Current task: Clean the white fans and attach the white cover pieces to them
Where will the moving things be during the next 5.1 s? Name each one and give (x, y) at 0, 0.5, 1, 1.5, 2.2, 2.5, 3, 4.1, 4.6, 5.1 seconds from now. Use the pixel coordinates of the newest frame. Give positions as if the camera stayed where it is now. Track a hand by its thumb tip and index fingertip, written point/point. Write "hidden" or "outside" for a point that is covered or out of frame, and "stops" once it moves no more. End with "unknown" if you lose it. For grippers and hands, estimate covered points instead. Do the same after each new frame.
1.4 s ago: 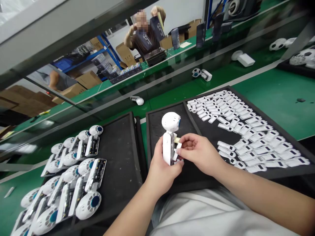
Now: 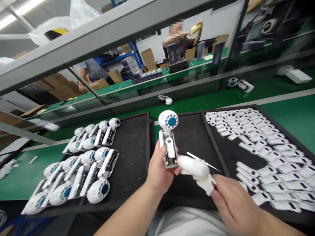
white padded mallet with black handle: (207, 180) (212, 154) (212, 154) (212, 154) (212, 154) (206, 153) (195, 161) (205, 155) stops
white handheld fan: (169, 138) (208, 88) stops
white handheld fan: (103, 178) (103, 178) (103, 178) (137, 163) (188, 141) (171, 141) (171, 134) (154, 100) stops
white handheld fan: (95, 169) (95, 169) (95, 169) (95, 169) (95, 169) (95, 169) (95, 169) (95, 169) (95, 169) (134, 160)
white cover piece: hidden hidden (243, 147) (230, 151) (192, 155) (174, 150) (174, 147) hidden hidden hidden
white cover piece: hidden hidden hidden hidden hidden hidden hidden hidden (245, 136) (239, 142)
right hand: (211, 182)/(213, 192) (238, 146)/(234, 142) (249, 149)/(246, 145) (237, 154)/(233, 147) (190, 156)/(190, 152) (203, 158)/(204, 152) (199, 168)/(201, 177) (230, 139)/(229, 135) (246, 140)/(248, 137) (247, 146)/(241, 141)

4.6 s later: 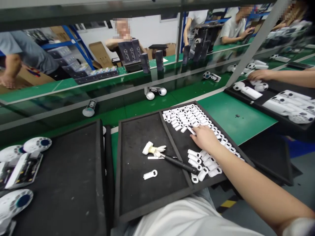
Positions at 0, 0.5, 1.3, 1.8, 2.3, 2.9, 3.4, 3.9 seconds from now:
white handheld fan: (11, 210) (68, 188) (138, 163) (127, 163) (115, 159) (113, 157) (133, 110) (133, 110)
white cover piece: (192, 131) (188, 138) (147, 181) (131, 178) (116, 171) (113, 170) hidden hidden
right hand: (193, 134)/(194, 131) (193, 140)/(189, 136) (149, 183)/(151, 168) (156, 170)/(158, 155) unknown

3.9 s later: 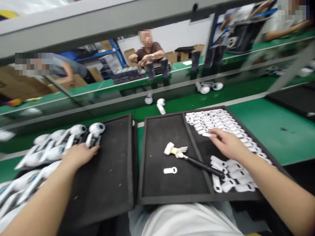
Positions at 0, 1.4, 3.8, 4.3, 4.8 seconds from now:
white padded mallet with black handle: (187, 158) (186, 156) (183, 152) stops
white handheld fan: (94, 136) (147, 146) (139, 103) stops
white handheld fan: (49, 187) (49, 187) hidden (38, 157) (118, 138)
white cover piece: (209, 134) (149, 154) hidden hidden hidden
white cover piece: hidden hidden (205, 136) (194, 145) (177, 162)
left hand: (102, 143)/(89, 148) (154, 165)/(149, 149) unknown
right hand: (210, 136)/(207, 134) (190, 160)/(191, 160) (208, 136)/(205, 134) unknown

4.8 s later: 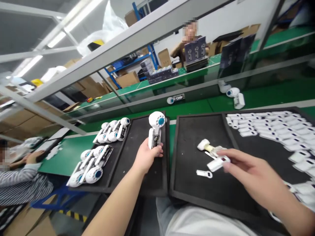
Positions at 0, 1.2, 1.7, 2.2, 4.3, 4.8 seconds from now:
white padded mallet with black handle: (217, 152) (222, 154) (212, 164) (210, 164) (220, 157) (220, 157)
white handheld fan: (156, 130) (184, 138) (185, 137) (184, 134) (178, 103) (178, 103)
white handheld fan: (123, 128) (123, 128) (123, 128) (123, 128) hidden (145, 124)
white cover piece: (218, 163) (185, 146) (186, 147) (186, 142) hidden hidden
white cover piece: hidden hidden hidden hidden (243, 147) (224, 155)
left hand: (162, 147)/(159, 143) (192, 156)/(186, 147) (195, 158)/(189, 146) (195, 156)/(188, 144) unknown
right hand: (222, 161)/(218, 156) (231, 164)/(231, 167) (220, 176)/(221, 182) (224, 179)/(225, 187) (253, 149)/(247, 143) (216, 153)/(220, 147)

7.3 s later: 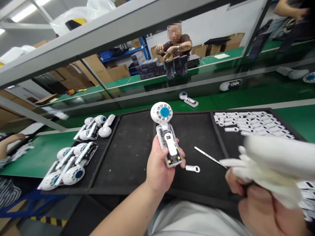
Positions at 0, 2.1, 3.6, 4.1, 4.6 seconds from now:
white padded mallet with black handle: hidden (207, 153) (202, 147) (197, 159) (254, 174)
white handheld fan: (166, 133) (154, 102) stops
white handheld fan: (106, 127) (135, 134) (170, 135) (169, 133) (171, 130)
white cover piece: hidden (215, 155) (170, 142) (173, 143) (176, 143)
left hand: (172, 148)/(170, 137) (138, 141)/(132, 135) (177, 147)/(172, 137) (181, 156)/(175, 139) (185, 156)/(176, 139)

